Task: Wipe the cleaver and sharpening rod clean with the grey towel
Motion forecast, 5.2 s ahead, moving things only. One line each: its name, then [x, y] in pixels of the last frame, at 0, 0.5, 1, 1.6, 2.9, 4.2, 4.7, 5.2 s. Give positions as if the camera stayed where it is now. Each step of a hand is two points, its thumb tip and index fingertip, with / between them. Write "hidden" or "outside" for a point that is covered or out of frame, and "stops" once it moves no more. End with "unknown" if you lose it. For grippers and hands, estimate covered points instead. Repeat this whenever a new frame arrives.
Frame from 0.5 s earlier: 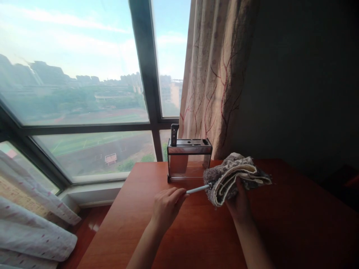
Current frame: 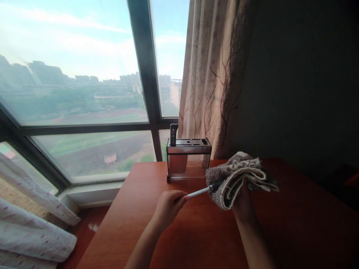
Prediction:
sharpening rod with black handle: [199, 192] [196, 187] [197, 190] [195, 189] [203, 198] [198, 196] [204, 193] [206, 201]
grey towel: [237, 179] [237, 176] [236, 177] [235, 176] hidden [225, 178] [229, 179] [227, 181]
left hand: [189, 197]/[188, 203] [183, 195]/[184, 190] [185, 196]/[186, 196] [184, 195]/[184, 195] [194, 200]/[196, 214] [196, 200]/[195, 204] [197, 200]/[195, 207] [199, 202]/[200, 217]
right hand: [243, 178]/[237, 172] [236, 174]/[241, 168] [239, 175]/[241, 169] [234, 175]/[239, 167] unknown

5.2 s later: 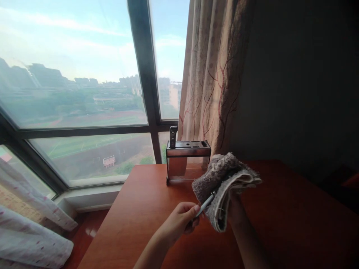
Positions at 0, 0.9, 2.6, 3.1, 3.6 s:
sharpening rod with black handle: [206, 203] [205, 202] [198, 192] [205, 201] [207, 201]
grey towel: [227, 184] [224, 188] [228, 179] [231, 184] [234, 190]
left hand: [199, 205]/[201, 220] [200, 206]/[201, 218] [189, 198]/[188, 197] [196, 205]/[196, 216] [196, 204]/[200, 221]

